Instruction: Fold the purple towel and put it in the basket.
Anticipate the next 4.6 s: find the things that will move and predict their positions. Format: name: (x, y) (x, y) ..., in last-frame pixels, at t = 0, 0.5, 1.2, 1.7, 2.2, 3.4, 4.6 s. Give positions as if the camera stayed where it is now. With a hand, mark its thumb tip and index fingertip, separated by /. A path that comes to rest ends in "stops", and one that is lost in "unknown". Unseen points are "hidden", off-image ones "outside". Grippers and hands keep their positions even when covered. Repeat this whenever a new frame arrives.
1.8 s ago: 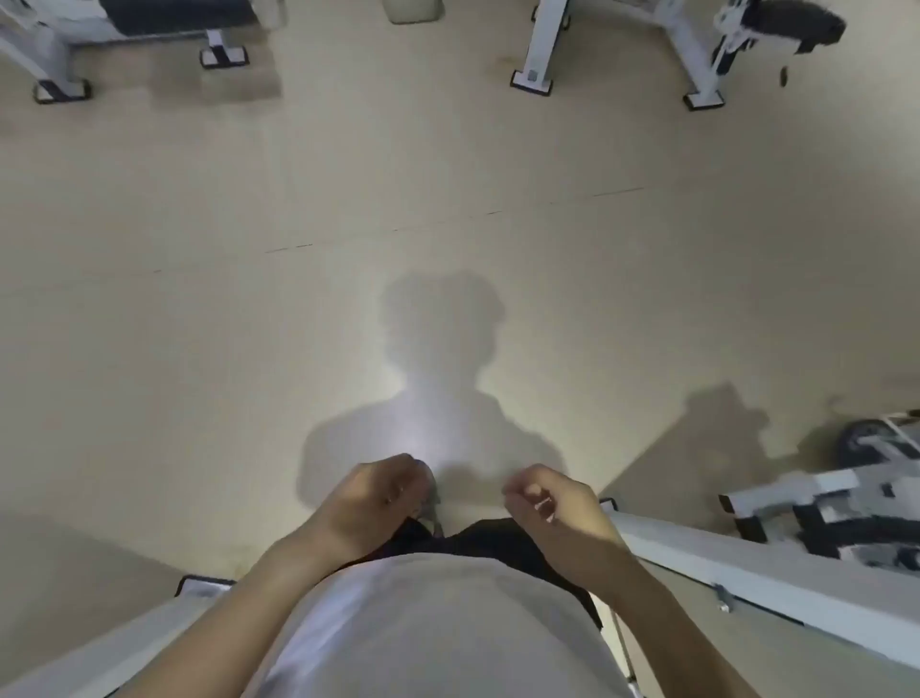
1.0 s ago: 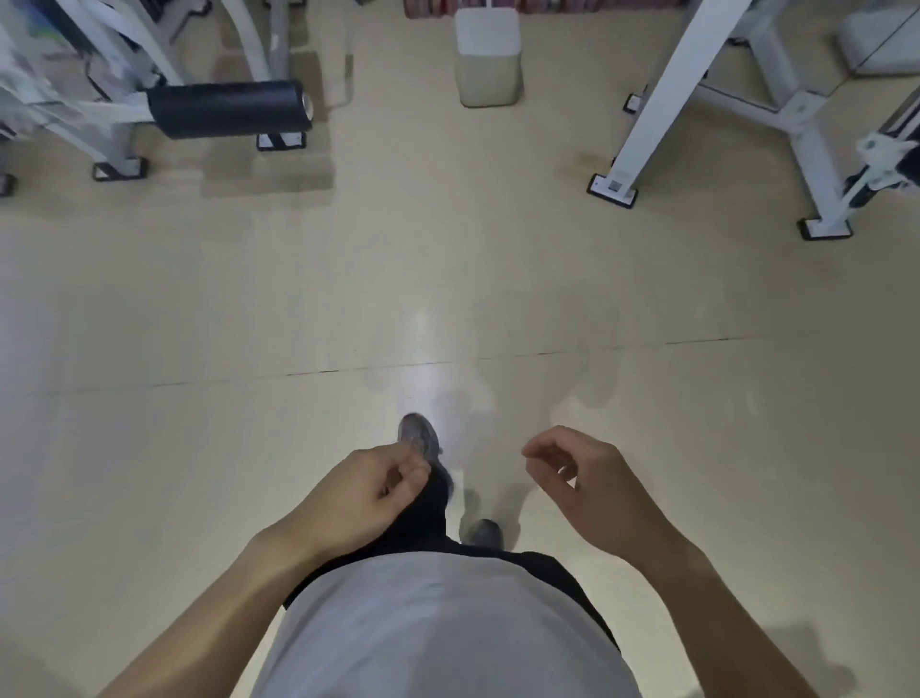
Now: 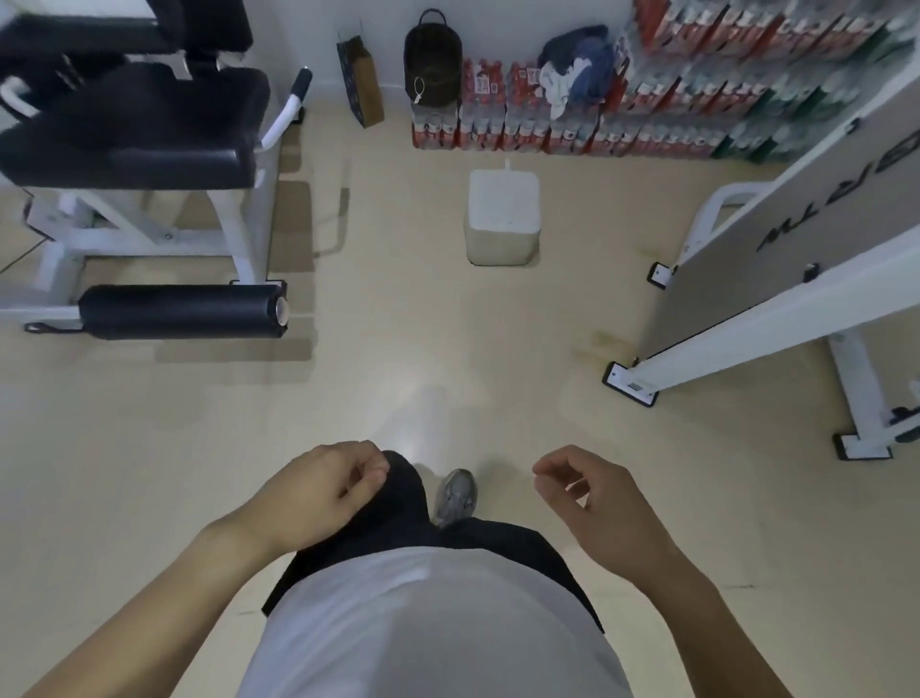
purple towel: (569, 43) (569, 43) (569, 43) (569, 43) (569, 43) (542, 27) (510, 54)
left hand: (381, 472)/(381, 485) (421, 167)/(421, 178) outside outside outside outside (489, 27)/(489, 24)
right hand: (541, 481)/(533, 480) (536, 185)/(529, 179) outside outside outside outside (527, 42)/(538, 45)

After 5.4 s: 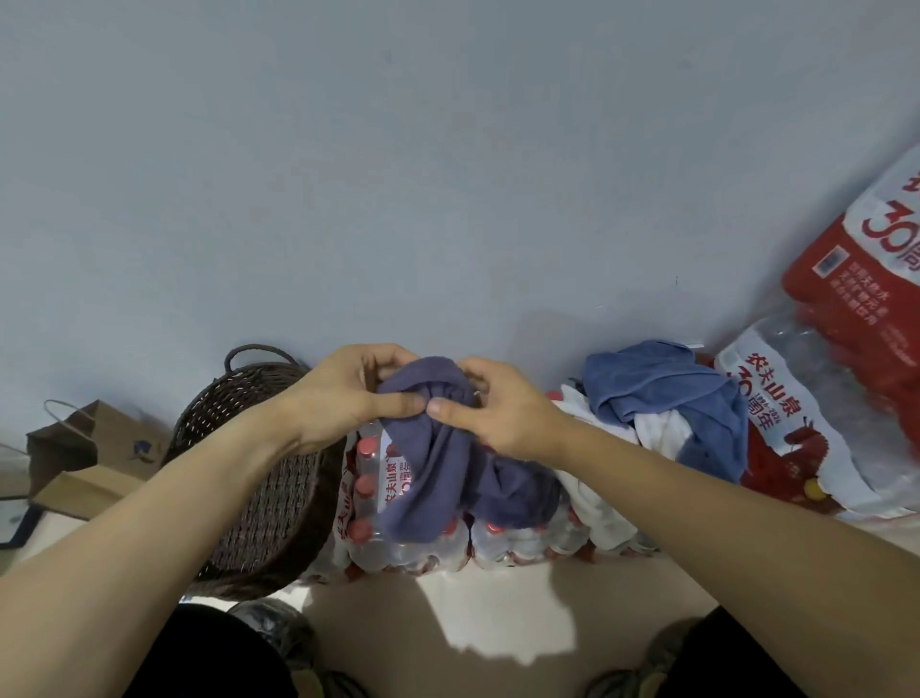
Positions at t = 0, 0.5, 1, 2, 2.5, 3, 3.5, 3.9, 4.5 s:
purple towel: (448, 453) (464, 417) (467, 441) (456, 450) (462, 474) (466, 500) (461, 528) (453, 493) (464, 473)
left hand: (425, 407)/(430, 386) (398, 327)/(430, 351) (407, 429)/(407, 395) (447, 396)/(416, 409) (429, 448)/(447, 454) (417, 455)/(404, 466) (414, 487)/(403, 496) (414, 459)/(400, 458) (408, 389)/(405, 396)
right hand: (425, 405)/(435, 392) (465, 381)/(475, 354) (514, 409)/(516, 401) (500, 422)/(514, 431) (494, 496)/(521, 469) (509, 524)/(501, 507) (515, 541)/(518, 537) (499, 479)/(507, 472) (516, 398)/(511, 390)

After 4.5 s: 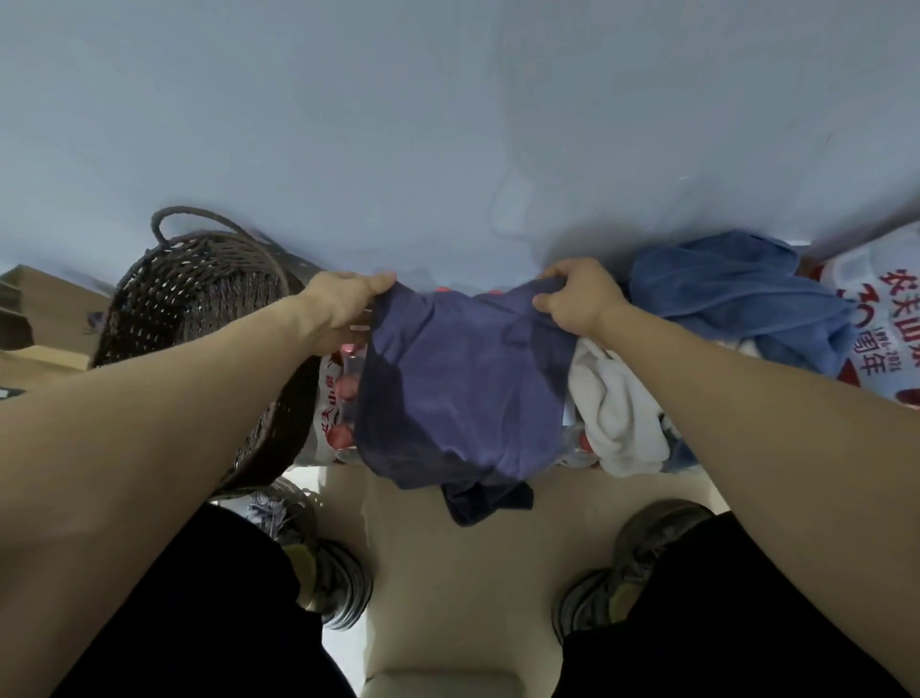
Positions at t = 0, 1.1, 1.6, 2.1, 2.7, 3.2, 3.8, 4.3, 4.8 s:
purple towel: (463, 389) (452, 396) (455, 399) (453, 401) (453, 400) (452, 401) (449, 401) (451, 401) (453, 409)
left hand: (397, 281)/(394, 289) (368, 405)/(361, 399) (386, 447)/(365, 458) (350, 439)/(338, 455) (375, 414)/(368, 437) (404, 401)/(402, 409) (418, 456)/(409, 462) (420, 439)/(404, 417) (418, 417)/(397, 400)
right hand: (538, 300)/(532, 289) (531, 368)/(537, 369) (535, 453)/(551, 452) (579, 440)/(575, 454) (371, 486)/(398, 453) (405, 445)/(415, 445) (424, 413)/(436, 415) (400, 479)/(437, 436) (422, 464)/(434, 460)

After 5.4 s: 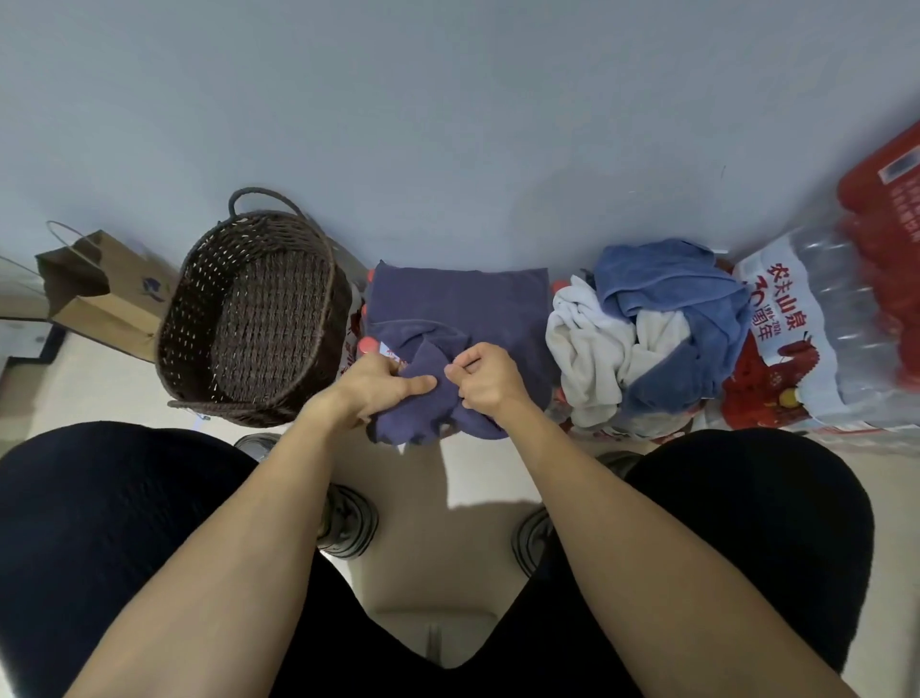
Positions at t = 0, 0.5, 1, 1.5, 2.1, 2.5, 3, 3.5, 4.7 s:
purple towel: (457, 343) (468, 349) (464, 375) (448, 364) (439, 377) (449, 353) (449, 336) (456, 345) (459, 338)
left hand: (436, 380)/(414, 393) (443, 326)/(439, 305) (423, 373)/(399, 378) (433, 304)/(411, 326) (362, 396)/(348, 386) (381, 332)/(352, 349) (390, 300)/(379, 292) (391, 253)/(377, 272) (400, 247)/(395, 260)
right hand: (447, 366)/(454, 374) (444, 350)/(451, 335) (433, 355)/(422, 364) (453, 385)/(442, 368) (489, 372)/(470, 372) (519, 356)/(559, 370) (548, 282)/(537, 276) (548, 278)/(542, 300) (551, 278)/(550, 275)

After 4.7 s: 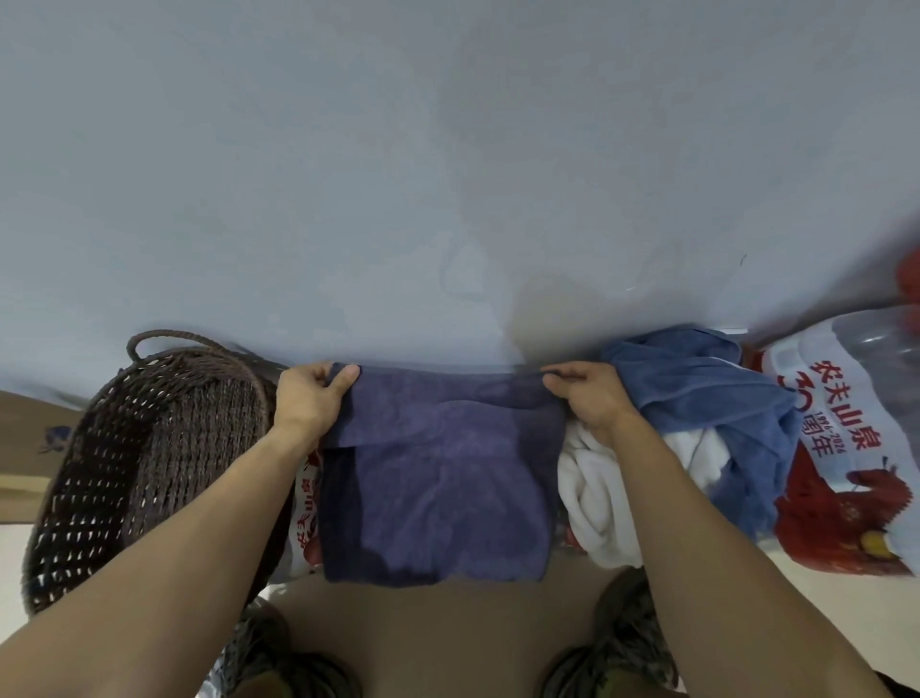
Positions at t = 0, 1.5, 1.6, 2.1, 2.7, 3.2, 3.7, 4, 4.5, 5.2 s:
left hand: (356, 366)/(351, 384) (339, 505)/(343, 499) (335, 513)/(336, 497) (329, 601)/(325, 605) (328, 618)/(314, 604) (337, 610)/(312, 586) (402, 456)/(393, 409) (494, 430)/(509, 402) (515, 428)/(521, 405) (459, 461)/(461, 429)
right hand: (544, 382)/(541, 375) (402, 371)/(399, 376) (404, 376)/(398, 381) (393, 365)/(389, 370) (354, 378)/(361, 384) (356, 390)/(359, 355) (548, 480)/(566, 458) (516, 565)/(542, 574) (548, 573)/(568, 588) (536, 592)/(554, 606)

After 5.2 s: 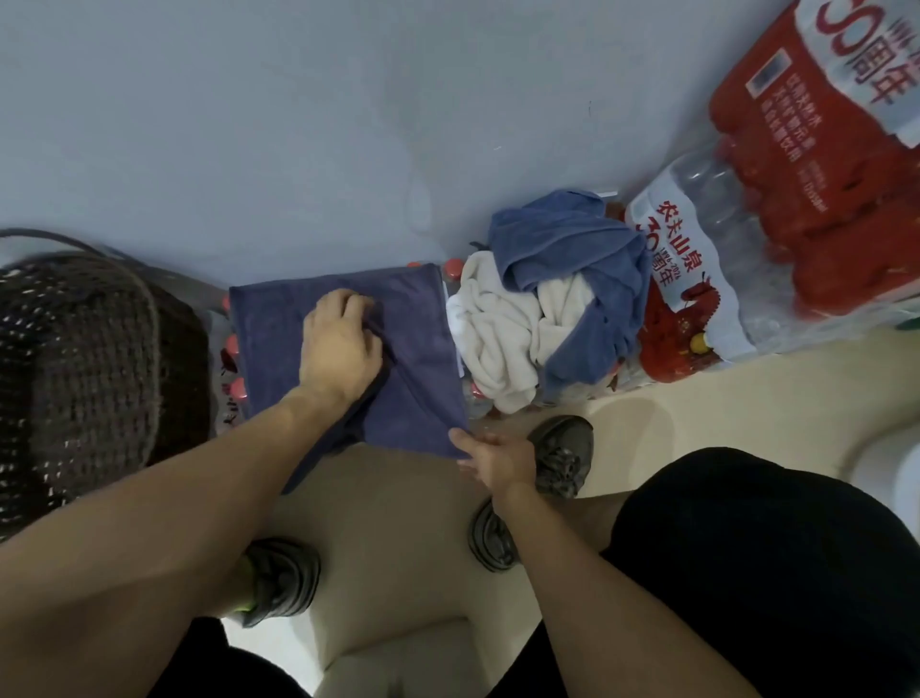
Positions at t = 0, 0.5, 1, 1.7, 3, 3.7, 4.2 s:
purple towel: (349, 363) (356, 367) (350, 385) (343, 370) (350, 371) (352, 377) (330, 387)
left hand: (365, 335)/(363, 307) (293, 453)/(272, 464) (252, 471)/(239, 479) (305, 390)/(301, 381) (416, 429)/(419, 389) (408, 450)/(413, 390) (415, 423)/(406, 396)
right hand: (448, 435)/(464, 445) (452, 415)/(468, 425) (458, 431)/(460, 423) (393, 392)/(402, 372) (459, 429)/(473, 430) (441, 446)/(451, 441) (435, 392)/(442, 372)

